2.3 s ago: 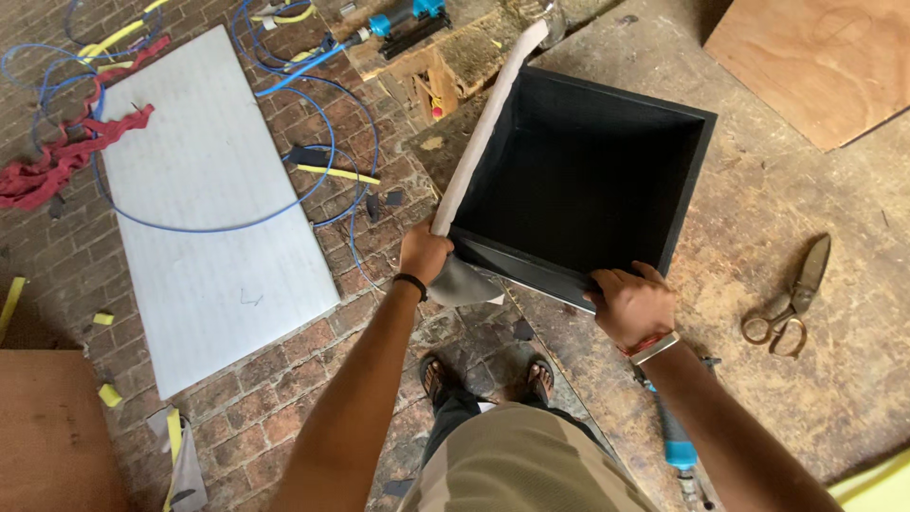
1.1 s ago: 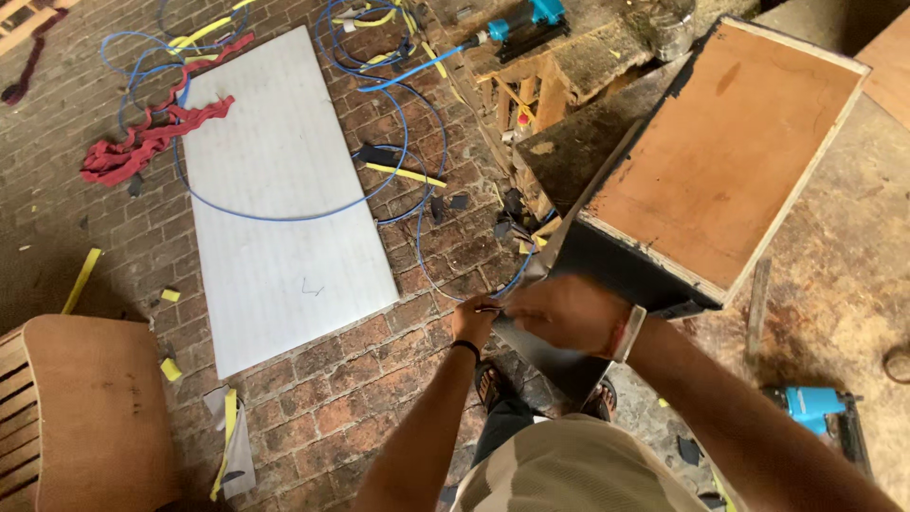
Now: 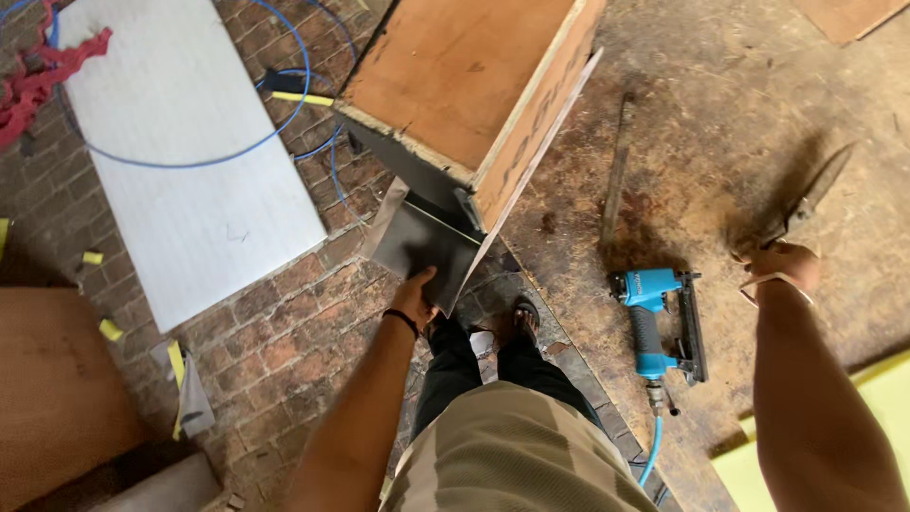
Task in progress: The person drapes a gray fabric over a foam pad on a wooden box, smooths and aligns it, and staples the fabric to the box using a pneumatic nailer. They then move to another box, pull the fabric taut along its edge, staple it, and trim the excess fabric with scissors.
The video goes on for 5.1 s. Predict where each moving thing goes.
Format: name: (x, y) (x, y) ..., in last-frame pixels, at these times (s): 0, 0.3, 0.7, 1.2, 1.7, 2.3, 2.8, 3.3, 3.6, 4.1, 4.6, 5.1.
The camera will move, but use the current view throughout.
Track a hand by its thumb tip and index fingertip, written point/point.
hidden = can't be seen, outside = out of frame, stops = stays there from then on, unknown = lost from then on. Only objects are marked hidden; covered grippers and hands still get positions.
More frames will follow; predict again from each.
large metal scissors: (796, 216) (742, 238) (559, 298) (559, 282) (513, 265) (476, 245) (459, 239) (454, 237) (431, 227) (407, 215) (401, 212) (437, 229)
dark gray fabric offcut: (415, 252) (410, 250) (412, 244) (405, 243) (401, 242) (400, 247) (399, 248) (397, 254) (394, 258) (377, 267) (362, 269) (331, 311)
left hand: (437, 260)/(436, 261) (438, 276)/(442, 282) (437, 280)/(441, 285) (432, 278)/(436, 281) (433, 277)/(437, 280) (426, 276)/(428, 283) (418, 277)/(416, 276) (412, 284)/(407, 285) (408, 291)/(399, 296) (388, 293)/(375, 285) (373, 300)/(371, 294) (330, 259)/(331, 248)
right hand: (733, 248)/(757, 249) (699, 268)/(711, 277) (571, 326)/(572, 334) (578, 309)/(582, 318) (510, 295)/(527, 297) (462, 265)/(475, 274) (446, 257)/(465, 269) (446, 261)/(474, 261) (416, 248)/(445, 253) (394, 242)/(423, 243) (381, 240)/(415, 244) (431, 242)/(460, 260)

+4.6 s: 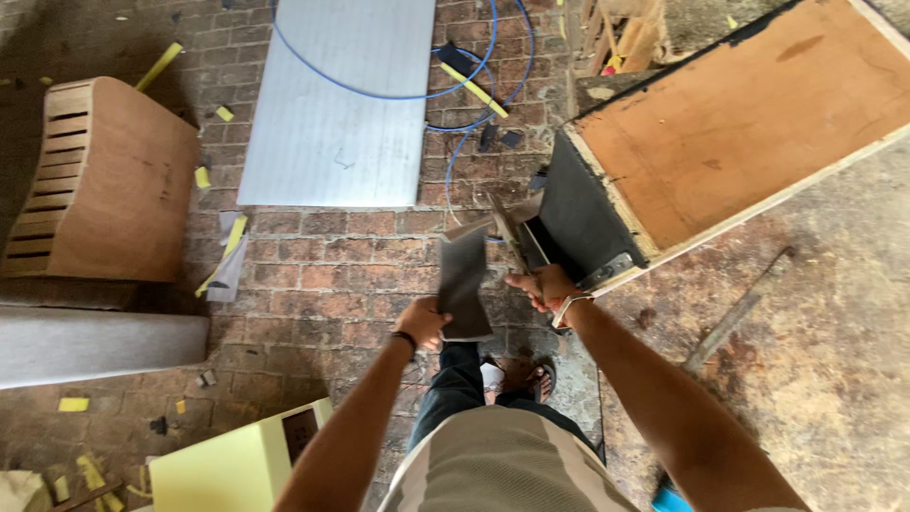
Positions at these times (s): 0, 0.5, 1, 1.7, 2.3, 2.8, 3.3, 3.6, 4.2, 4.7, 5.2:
large metal scissors: (518, 249) (537, 277) (553, 299) (542, 279) (541, 274) (524, 255) (436, 240) (381, 224) (362, 212) (486, 254) (468, 307)
dark gray fabric offcut: (464, 282) (418, 302) (418, 302) hidden hidden hidden hidden hidden hidden hidden hidden
left hand: (456, 313)/(455, 305) (442, 257)/(447, 248) (517, 234)/(516, 217) (514, 227)/(515, 222) (510, 219)/(510, 215) (487, 212)/(487, 207) (406, 245)/(406, 239) (355, 237)/(357, 230) (325, 227)/(328, 224) (455, 237)/(453, 221) (507, 224)/(498, 226)
right hand: (499, 271)/(526, 292) (540, 297)/(556, 329) (556, 332)/(572, 359) (539, 306)/(562, 332) (536, 304)/(554, 325) (528, 293)/(548, 319) (448, 274)/(467, 290) (390, 253)/(410, 267) (363, 239)/(379, 260) (471, 284)/(471, 299) (449, 335)/(436, 357)

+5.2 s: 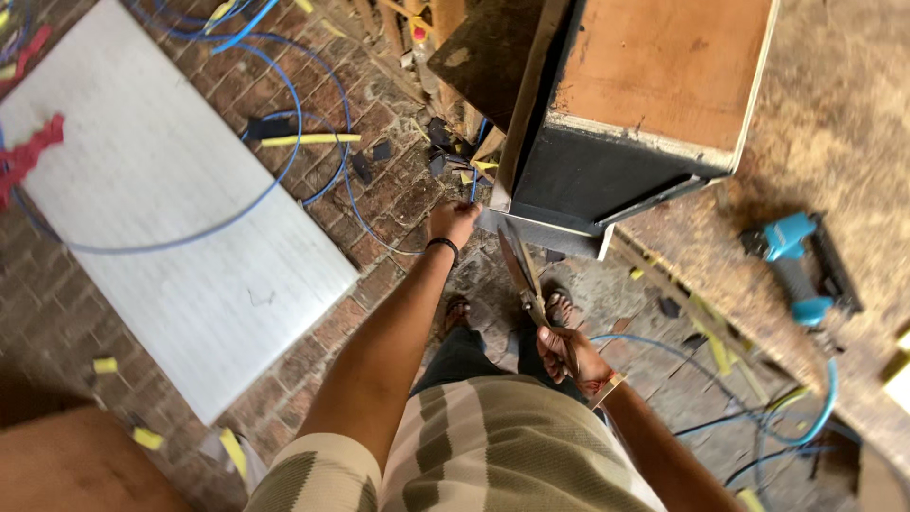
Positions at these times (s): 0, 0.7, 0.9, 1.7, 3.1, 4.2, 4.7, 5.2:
large metal scissors: (529, 292) (482, 279) (483, 277) (500, 311) (595, 337) stops
left hand: (486, 200)/(478, 209) (479, 227)/(470, 216) (479, 228)/(469, 216) (467, 242)/(468, 234) (599, 265)/(594, 268) stops
right hand: (542, 328)/(545, 355) (474, 298)/(471, 322) (467, 301)/(474, 327) (495, 336)/(498, 358) (586, 362)/(578, 382) (568, 357)/(568, 381) stops

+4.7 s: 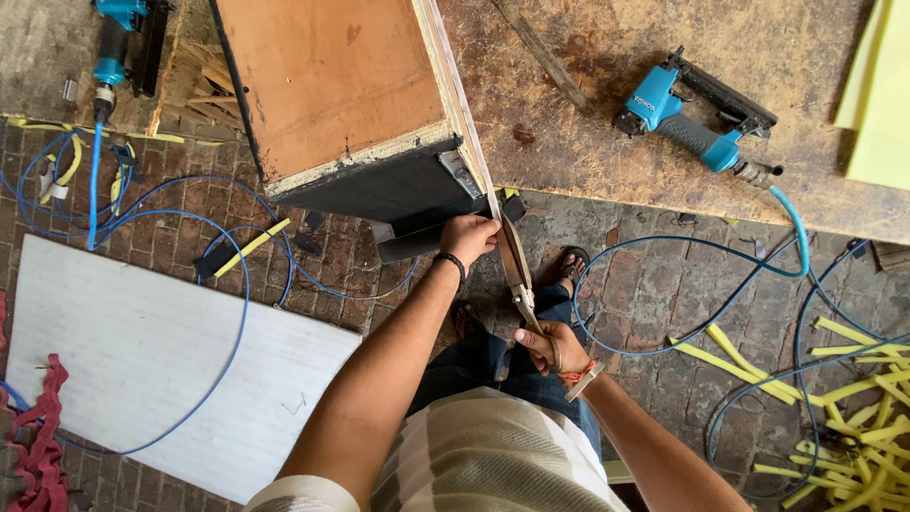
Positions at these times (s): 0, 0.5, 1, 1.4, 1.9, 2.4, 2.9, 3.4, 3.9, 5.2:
large metal scissors: (520, 292) (522, 289) (534, 283) (550, 255) (554, 206) (565, 148) (508, 131) (482, 159) (502, 183) (472, 207)
left hand: (501, 218)/(502, 222) (501, 218)/(502, 223) (498, 220)/(497, 225) (487, 231)/(488, 234) (483, 214)/(479, 226) (470, 223)/(480, 225) (469, 201)/(477, 202) (467, 201)/(476, 200) (471, 210)/(480, 212) (473, 250)/(478, 258)
right hand: (513, 326)/(528, 347) (515, 319)/(533, 341) (536, 311)/(555, 332) (567, 277)/(594, 293) (590, 234)/(606, 235) (612, 150)/(620, 150) (551, 125)/(560, 103) (519, 149)/(526, 130) (532, 183)/(541, 189) (493, 231)/(521, 216)

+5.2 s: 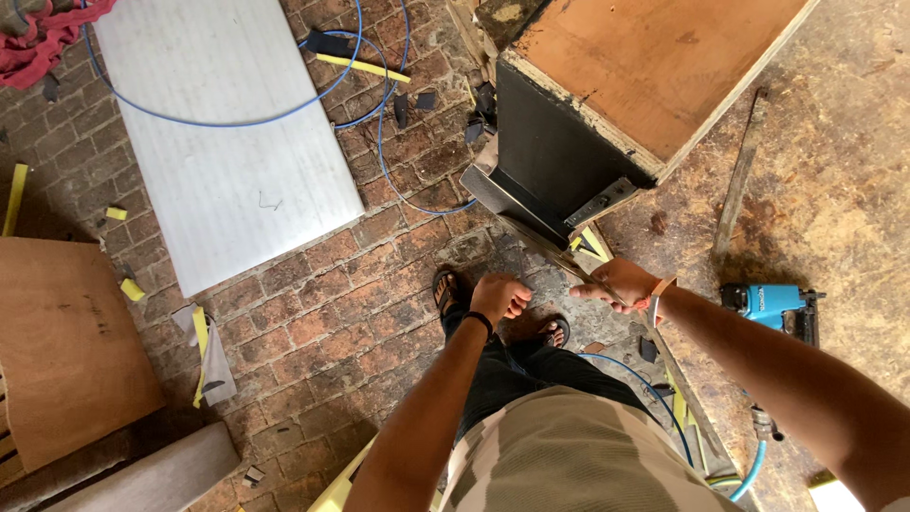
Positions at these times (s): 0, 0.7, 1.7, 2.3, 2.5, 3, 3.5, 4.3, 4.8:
wooden drawer box with black covering: (626, 92) (626, 92) (626, 92) (698, 16) outside outside outside outside outside
large metal scissors: (566, 262) (560, 249) (598, 261) (804, 196) (807, 156) (813, 129) (775, 197) stops
left hand: (528, 284)/(525, 294) (509, 297)/(500, 306) (504, 212)/(497, 210) (551, 198)/(548, 195) (540, 151)/(522, 144) outside outside (562, 13)/outside outside
right hand: (562, 294)/(588, 305) (556, 282)/(567, 284) (605, 293)/(628, 296) (735, 246)/(735, 264) (770, 187)/(759, 200) (770, 150)/(759, 165) outside outside outside

